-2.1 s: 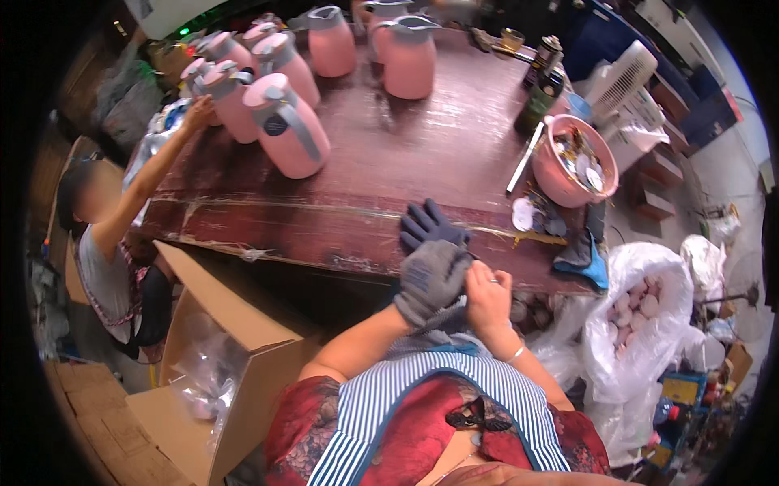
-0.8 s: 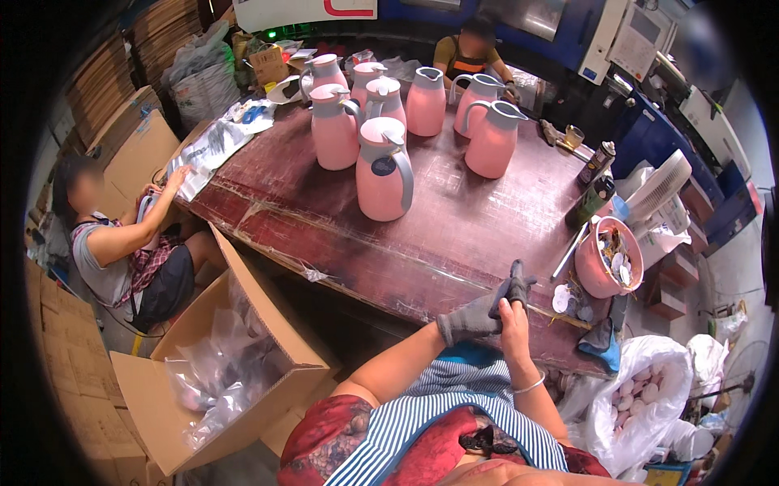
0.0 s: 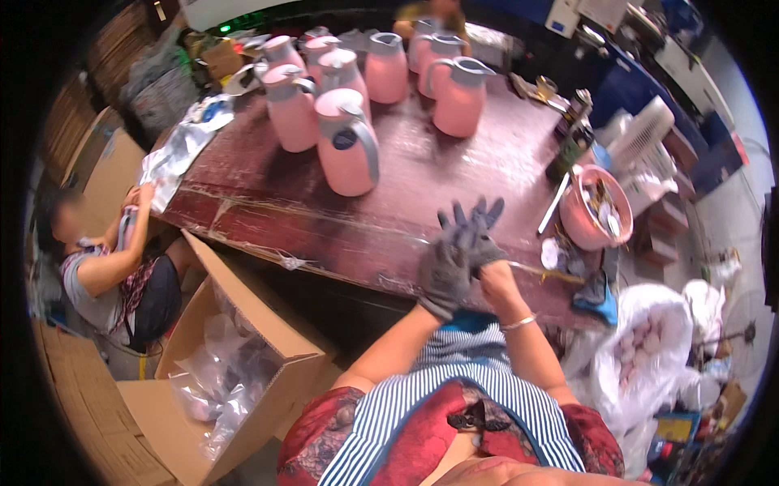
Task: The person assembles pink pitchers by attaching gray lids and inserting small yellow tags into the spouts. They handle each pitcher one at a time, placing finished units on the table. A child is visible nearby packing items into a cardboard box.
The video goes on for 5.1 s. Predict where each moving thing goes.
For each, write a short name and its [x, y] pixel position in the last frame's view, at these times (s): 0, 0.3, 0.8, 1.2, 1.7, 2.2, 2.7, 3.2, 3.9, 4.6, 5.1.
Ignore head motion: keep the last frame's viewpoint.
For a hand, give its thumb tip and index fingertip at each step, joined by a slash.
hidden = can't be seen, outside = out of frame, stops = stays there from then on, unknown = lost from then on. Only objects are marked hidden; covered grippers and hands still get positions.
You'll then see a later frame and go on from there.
bent metal hook rod: [554, 203] [554, 203] [554, 203] [554, 203] [554, 203] [554, 203] [554, 203] [554, 203] [572, 190] [597, 149] [557, 70]
left hand: [473, 258]/[469, 227] [477, 283]/[470, 263] [487, 288]/[482, 275] [513, 278]/[501, 272] [528, 297]/[528, 287] [555, 314]/[564, 287] [541, 345]/[557, 327] [536, 318]/[551, 309] [491, 295]/[494, 280] [449, 274]/[452, 263] [456, 278]/[456, 264]
right hand: [470, 240]/[463, 212] [501, 228]/[499, 206] [508, 229]/[509, 204] [507, 224]/[504, 206] [547, 223]/[522, 215] [638, 260]/[638, 219] [596, 278]/[608, 235] [523, 249]/[554, 217] [542, 217]/[563, 201] [560, 187]/[568, 183] [551, 167]/[565, 147]

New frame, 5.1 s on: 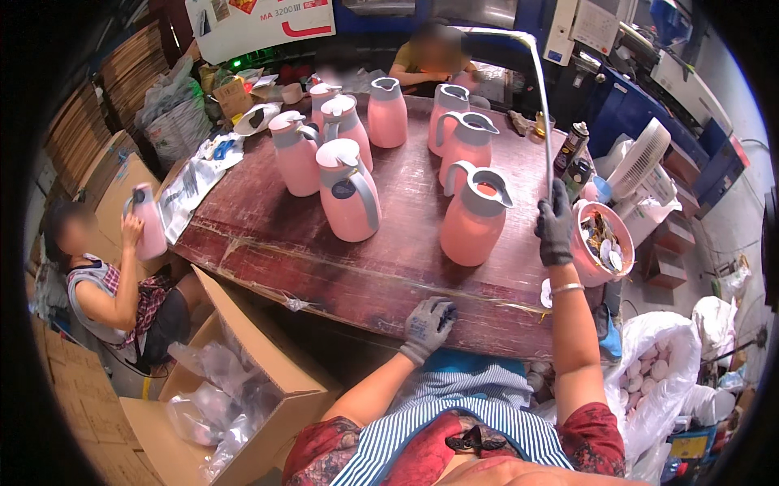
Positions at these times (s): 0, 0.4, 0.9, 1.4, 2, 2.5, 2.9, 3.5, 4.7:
bent metal hook rod: [543, 103] [501, 165] [516, 216] [521, 308] [609, 174] [593, 186] [596, 195] [557, 238] [557, 238]
pink pitcher with gray handle: [475, 219] [475, 219] [475, 219] [484, 262] [485, 290] [485, 290] [485, 290] [476, 305] [515, 380]
pink pitcher with gray handle: [387, 114] [387, 114] [396, 132] [424, 181] [428, 209] stops
pink pitcher with gray handle: [467, 145] [467, 145] [467, 145] [485, 192] [486, 228] stops
pink pitcher with gray handle: [448, 114] [448, 114] [448, 114] [477, 143] [481, 156] stops
left hand: [451, 318]/[451, 305] [457, 322]/[456, 307] [402, 221]/[388, 205] [369, 221]/[362, 210] [386, 230]/[386, 221] [395, 248]/[393, 234] [391, 250]/[388, 236] [450, 264]/[440, 231] [507, 387]/[511, 368]
right hand: [542, 203]/[556, 181] [510, 195]/[515, 179] [531, 250]/[531, 229] [528, 372]/[539, 346] [579, 266]/[592, 250] [578, 206]/[579, 204] [560, 211]/[570, 205] [521, 351]/[530, 331] [592, 379]/[601, 355]

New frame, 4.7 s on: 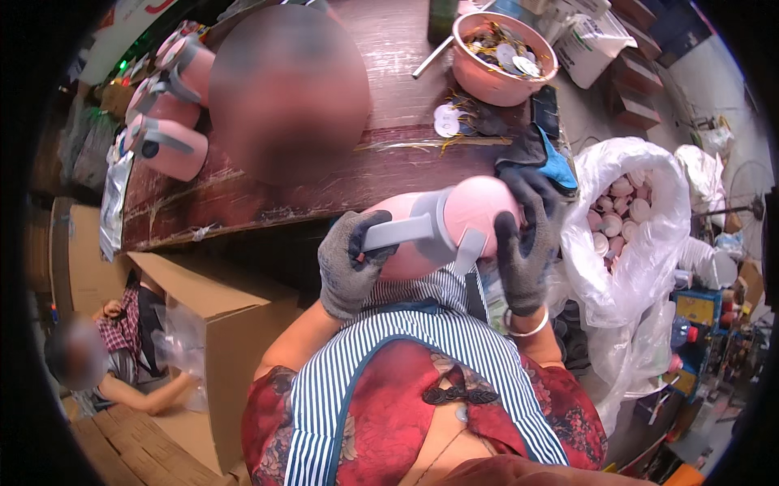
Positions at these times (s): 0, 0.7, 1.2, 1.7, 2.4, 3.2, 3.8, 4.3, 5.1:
pink pitcher with gray handle: [420, 233] [403, 263] [390, 231] [389, 235] [402, 255] [388, 244] [390, 248] [401, 254] [393, 247]
pink lid with gray lever: [481, 216] [431, 249] [454, 213] [468, 238] [438, 200] [373, 177] [375, 177] [393, 179] [385, 164]
round dark tag with gold string: hidden hidden hidden hidden hidden [449, 127] [460, 191] [418, 211] [384, 201]
left hand: [390, 245]/[383, 219] [371, 260]/[362, 234] [419, 260]/[412, 231] [409, 262]/[405, 231] [369, 235]/[364, 203] [351, 235]/[365, 228] [350, 248]/[357, 227] [383, 244]/[380, 217] [347, 204]/[373, 182]
right hand: [500, 215]/[515, 179] [424, 267]/[419, 195] [446, 233]/[444, 173] [455, 221]/[438, 184] [527, 216]/[524, 192] [430, 169]/[435, 138] [468, 194]/[468, 180] [430, 221]/[438, 204] [403, 208]/[408, 178]

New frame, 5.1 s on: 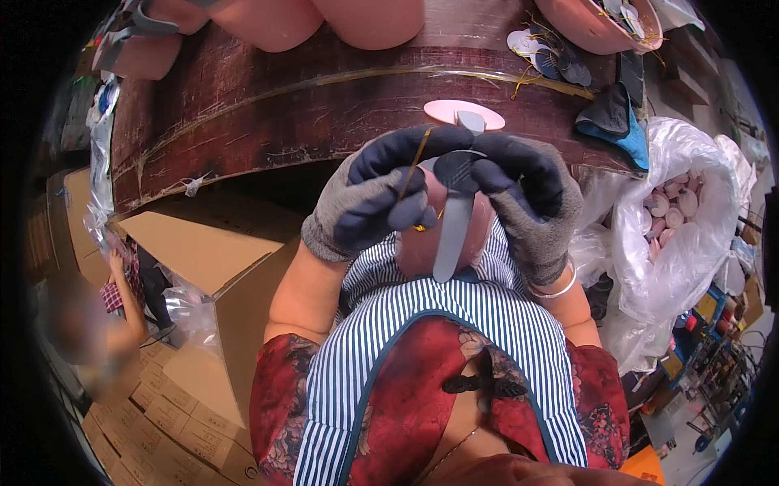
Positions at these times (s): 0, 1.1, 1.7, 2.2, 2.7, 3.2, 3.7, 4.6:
pink pitcher with gray handle: [448, 213] [450, 209] [408, 223] [344, 195] [400, 200] [420, 208] [181, 146] [115, 122]
pink pitcher with gray handle: [265, 22] [265, 22] [265, 22] [265, 22] [265, 22] [265, 22] [265, 22] outside
pink lid with gray lever: [464, 115] [483, 120] hidden hidden hidden hidden [112, 140] hidden
round dark tag with gold string: [458, 170] [458, 178] [429, 164] [267, 180] [322, 166] [295, 178] [167, 134] hidden
gray round pitcher base: hidden hidden [523, 330] [492, 201] [502, 225] [542, 219] hidden hidden
left hand: [404, 175]/[439, 135] [449, 160]/[471, 131] [411, 160]/[431, 132] [249, 186]/[251, 179] [297, 171]/[296, 167] [286, 214]/[260, 186] [137, 153]/[134, 127] outside
right hand: [483, 184]/[495, 141] [541, 257]/[568, 232] [529, 313]/[545, 313] [480, 221]/[500, 195] [490, 286]/[515, 227] [519, 269]/[512, 193] [535, 188]/[516, 165] [533, 165]/[540, 154]

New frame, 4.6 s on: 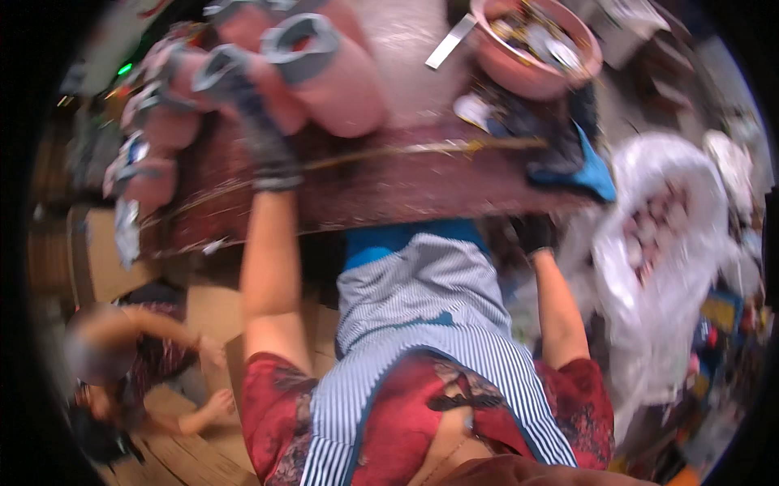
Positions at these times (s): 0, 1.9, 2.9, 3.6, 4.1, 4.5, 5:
pink pitcher with gray handle: [253, 91] [387, 312] [404, 287] [391, 275] [393, 267] stops
pink lid with gray lever: hidden [436, 323] [460, 286] [374, 199] [377, 196] stops
round dark tag with gold string: hidden hidden hidden [512, 130] [485, 195] [475, 173] [423, 236]
blue and gray cloth: [575, 166] [575, 166] [575, 166] [575, 166] [546, 179] [541, 189] [541, 189]
left hand: [240, 98]/[242, 78] [338, 286]/[337, 245] [400, 304]/[391, 269] [356, 263]/[358, 247] [344, 276]/[356, 252] [354, 271]/[360, 249] [372, 270]/[364, 231]
right hand: [513, 218]/[520, 206] [455, 386]/[404, 285] [483, 299]/[478, 232] [492, 143]/[512, 108] [496, 210]/[491, 200] [476, 215]/[474, 180] [436, 238]/[436, 219]

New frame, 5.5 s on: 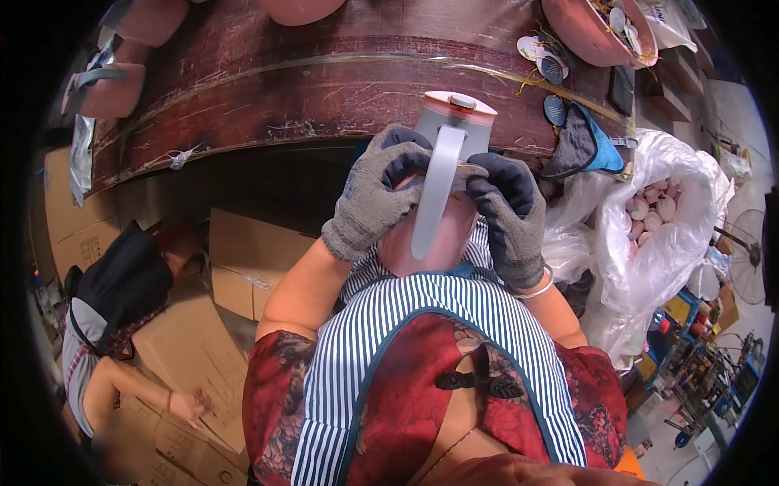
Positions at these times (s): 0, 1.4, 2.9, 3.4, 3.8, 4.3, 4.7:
pink pitcher with gray handle: [438, 194] [431, 154] [448, 208] [349, 195] [405, 202] [444, 226] [452, 217]
pink lid with gray lever: [460, 103] [425, 54] [471, 118] hidden hidden hidden hidden
gray round pitcher base: hidden hidden [491, 207] [488, 192] [528, 226] [552, 244] [563, 241]
left hand: [431, 191]/[431, 160] [353, 115]/[370, 83] [453, 161]/[480, 134] [258, 164]/[259, 152] [285, 163]/[290, 148] [280, 150]/[287, 129] [301, 118]/[312, 104]
right hand: [482, 186]/[483, 158] [585, 258]/[576, 249] [504, 217]/[520, 188] [476, 211]/[498, 174] [495, 298]/[531, 183] [502, 323]/[539, 219] [510, 325]/[558, 236]

